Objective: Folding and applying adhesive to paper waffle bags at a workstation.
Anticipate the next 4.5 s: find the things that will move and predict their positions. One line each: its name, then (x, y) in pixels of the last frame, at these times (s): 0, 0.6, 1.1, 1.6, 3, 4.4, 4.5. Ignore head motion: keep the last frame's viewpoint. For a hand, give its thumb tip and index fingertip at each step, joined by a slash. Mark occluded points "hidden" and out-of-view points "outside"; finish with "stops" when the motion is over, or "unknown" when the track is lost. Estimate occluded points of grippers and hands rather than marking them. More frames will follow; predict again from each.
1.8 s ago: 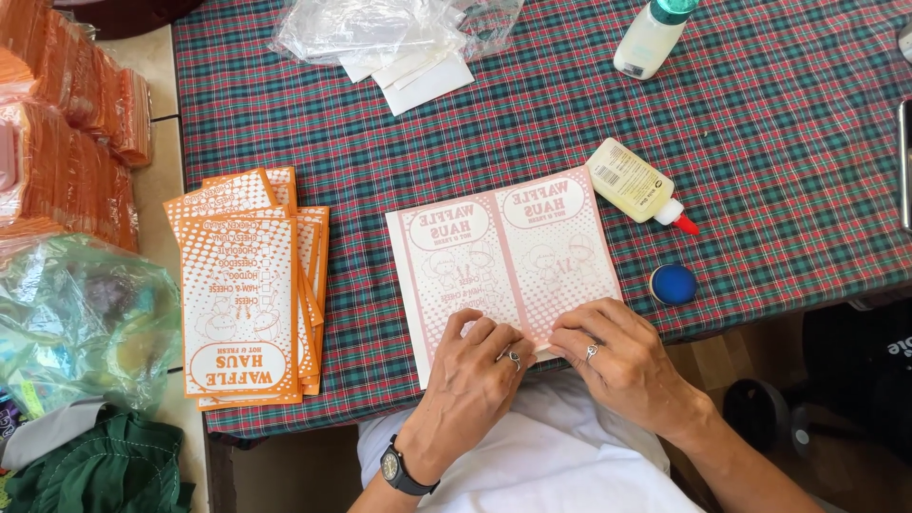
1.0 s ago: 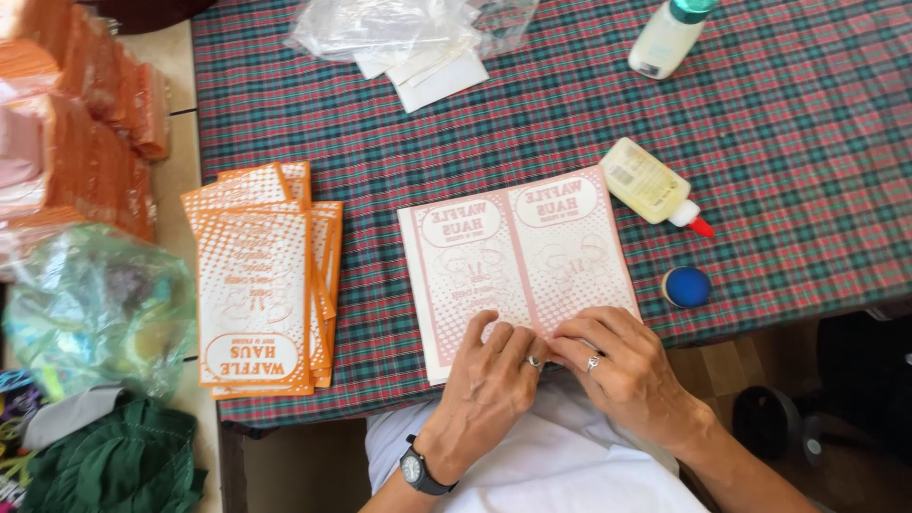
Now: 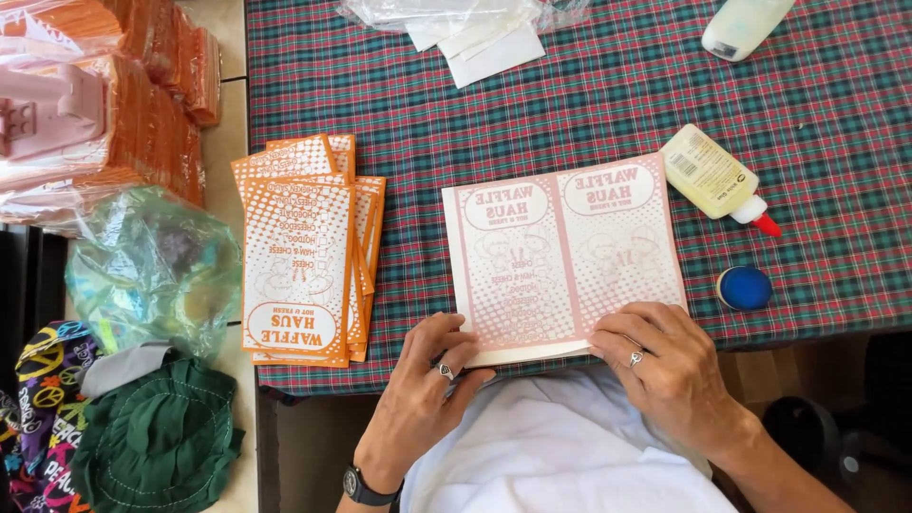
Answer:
left hand: (490, 370)/(476, 354) (486, 356)/(475, 351) (482, 340)/(468, 346) (480, 337)/(456, 352) (490, 372)/(504, 338) (579, 399)/(576, 326) (577, 402)/(578, 326)
right hand: (591, 343)/(592, 336) (590, 333)/(601, 331) (588, 328)/(603, 328) (593, 328)/(602, 324) (591, 328)/(602, 323) (619, 327)/(631, 323) (619, 326)/(631, 322)

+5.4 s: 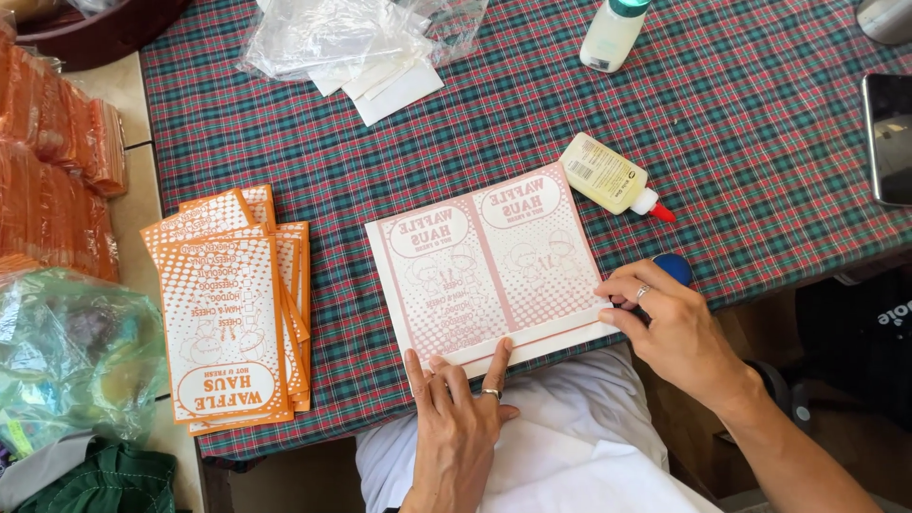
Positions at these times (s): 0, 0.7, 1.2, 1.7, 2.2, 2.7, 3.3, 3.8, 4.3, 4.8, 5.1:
orange and white printed waffle bag sheet: (487, 268) (485, 272) (483, 271) (485, 276) (478, 275) (464, 279) (469, 282) (473, 281) (481, 275) (482, 278) (468, 294)
small round blue jar: (670, 271) (531, 347) (539, 342) (536, 341) (497, 348) (455, 360) (387, 375) (393, 365) (348, 373) stops
left hand: (516, 406)/(511, 338) (519, 406)/(509, 337) (513, 406)/(510, 338) (493, 391)/(510, 339) (479, 399)/(449, 356) (486, 394)/(440, 360) (403, 389)/(370, 382) (407, 387)/(378, 373) (407, 381)/(416, 375) (414, 373)/(411, 402) (449, 406)/(443, 371)
right hand: (605, 314)/(597, 294) (520, 371)/(515, 348) (523, 365)/(520, 341) (522, 367)/(515, 342) (487, 382)/(474, 341) (476, 392)/(481, 357) (495, 366)/(492, 362) (499, 367)/(496, 359) (495, 363)/(499, 361) (475, 372)/(474, 354) (490, 367)/(479, 367)

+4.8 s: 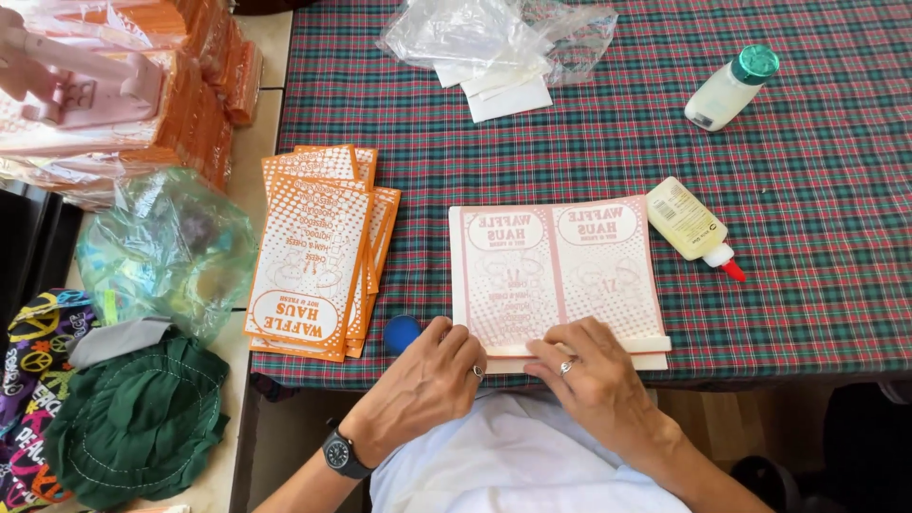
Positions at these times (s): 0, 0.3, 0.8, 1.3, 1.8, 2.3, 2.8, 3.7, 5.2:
orange and white printed waffle bag sheet: (557, 279) (544, 289) (556, 272) (545, 259) (545, 261) (539, 260) stops
left hand: (473, 347)/(461, 374) (498, 386)/(505, 351) (523, 360)/(536, 342) (556, 340)/(546, 372) (567, 352)/(569, 374) (610, 338)/(595, 337) (602, 333)/(589, 339) (599, 332)/(591, 319) (486, 342)/(464, 359)
right hand: (525, 364)/(530, 347) (551, 358)/(537, 357) (619, 320)/(607, 313) (633, 339)/(634, 322) (638, 341)/(635, 340) (624, 346)/(625, 343) (631, 332)/(632, 338) (625, 331)/(636, 339) (575, 383)/(570, 345)

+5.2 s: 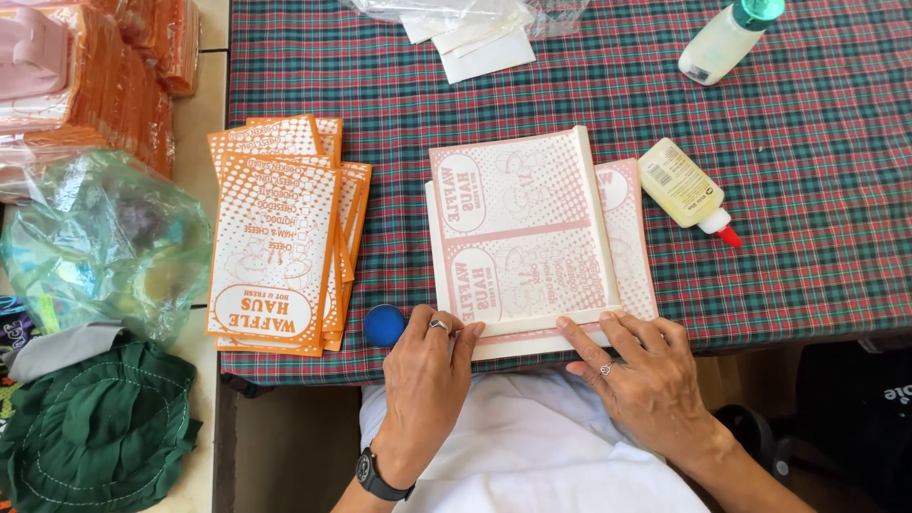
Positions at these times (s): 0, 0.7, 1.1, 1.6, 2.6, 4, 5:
small round blue jar: (383, 326) (383, 326) (383, 326) (375, 321) (461, 339) (402, 338) (661, 314)
left hand: (474, 325)/(452, 343) (452, 328)/(454, 329) (478, 331)/(484, 320) (408, 324)/(396, 302) (489, 344)/(481, 320) (441, 339)/(425, 318) (545, 358)/(527, 324)
right hand: (569, 364)/(563, 324) (570, 366)/(567, 323) (557, 366)/(549, 328) (563, 359)/(549, 330) (585, 357)/(551, 332) (640, 348)/(598, 310) (635, 320)/(654, 315)

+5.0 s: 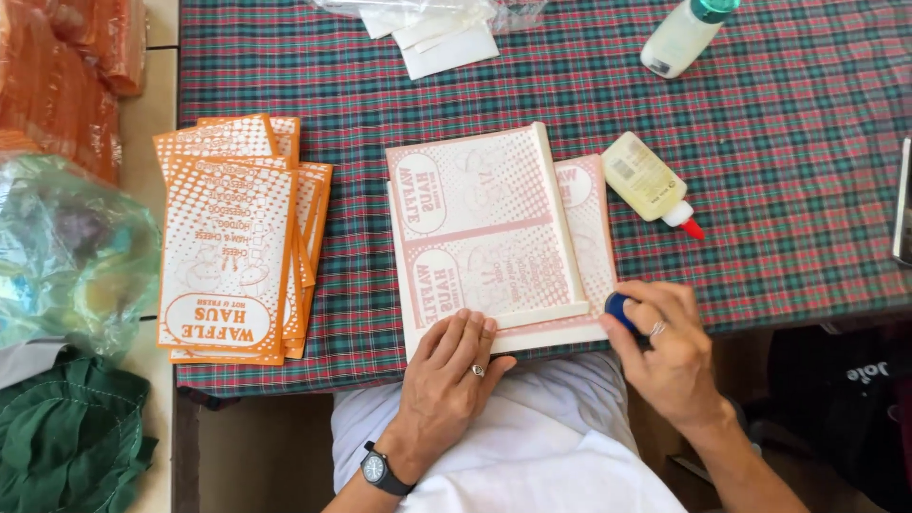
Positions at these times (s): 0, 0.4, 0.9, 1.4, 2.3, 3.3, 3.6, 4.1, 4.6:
orange and white printed waffle bag sheet: (483, 229) (482, 233) (456, 246) (457, 247) (450, 310) (467, 342) (466, 350) (466, 356) (466, 360)
small round blue jar: (623, 311) (597, 320) (550, 309) (535, 138) stops
left hand: (514, 357)/(494, 323) (512, 361)/(492, 326) (511, 371)/(531, 338) (529, 352)/(533, 349) (500, 342)/(526, 336) (479, 306)/(479, 309) (469, 289)/(456, 302) (476, 317)/(471, 303) (470, 314)/(462, 319)
right hand: (603, 316)/(621, 310) (576, 324)/(582, 307) (525, 319)/(539, 304) (512, 153)/(536, 147) (541, 304)/(534, 288) (541, 358)/(536, 341) (552, 358)/(550, 346) (552, 363)/(548, 352) (537, 368)/(547, 328)

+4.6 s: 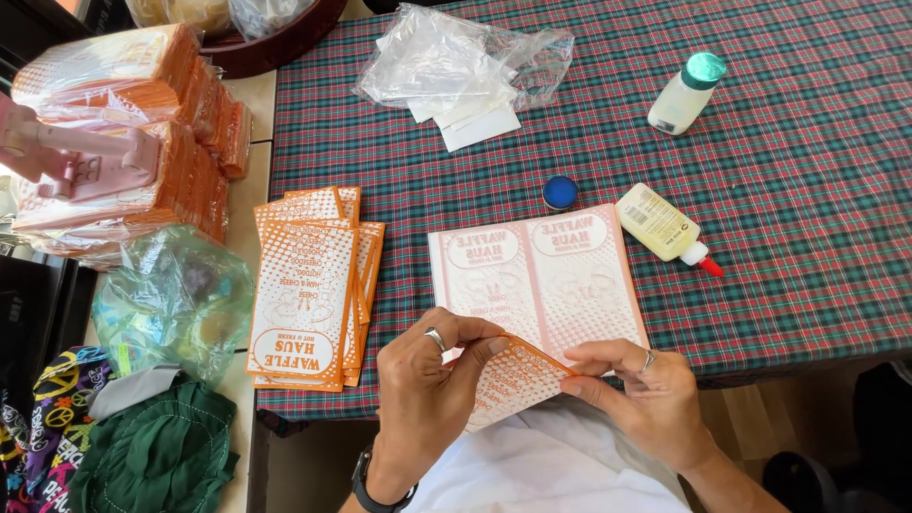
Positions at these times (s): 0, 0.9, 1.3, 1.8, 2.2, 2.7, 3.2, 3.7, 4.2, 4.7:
orange and white printed waffle bag sheet: (499, 379) (513, 343) (518, 357) (542, 253) (533, 299) stops
small round blue jar: (560, 194) (560, 194) (560, 194) (560, 194) (560, 194) (560, 194) (560, 194) (560, 194) (571, 194) (578, 366)
left hand: (499, 336)/(493, 339) (498, 303)/(505, 306) (535, 325)/(526, 314) (534, 354)/(542, 340) (500, 387)/(510, 379) (511, 383)/(511, 371) (506, 365)/(509, 368) (508, 373)/(507, 360) (504, 371)/(522, 343) (510, 369)/(521, 341)
right hand: (566, 391)/(572, 354) (618, 347)/(622, 302) (586, 368)/(596, 338) (623, 317)/(623, 319) (573, 375)/(570, 372) (574, 376)/(564, 365) (571, 377)/(560, 365) (571, 302)/(563, 299) (560, 204)/(569, 174) (575, 385)/(569, 364)

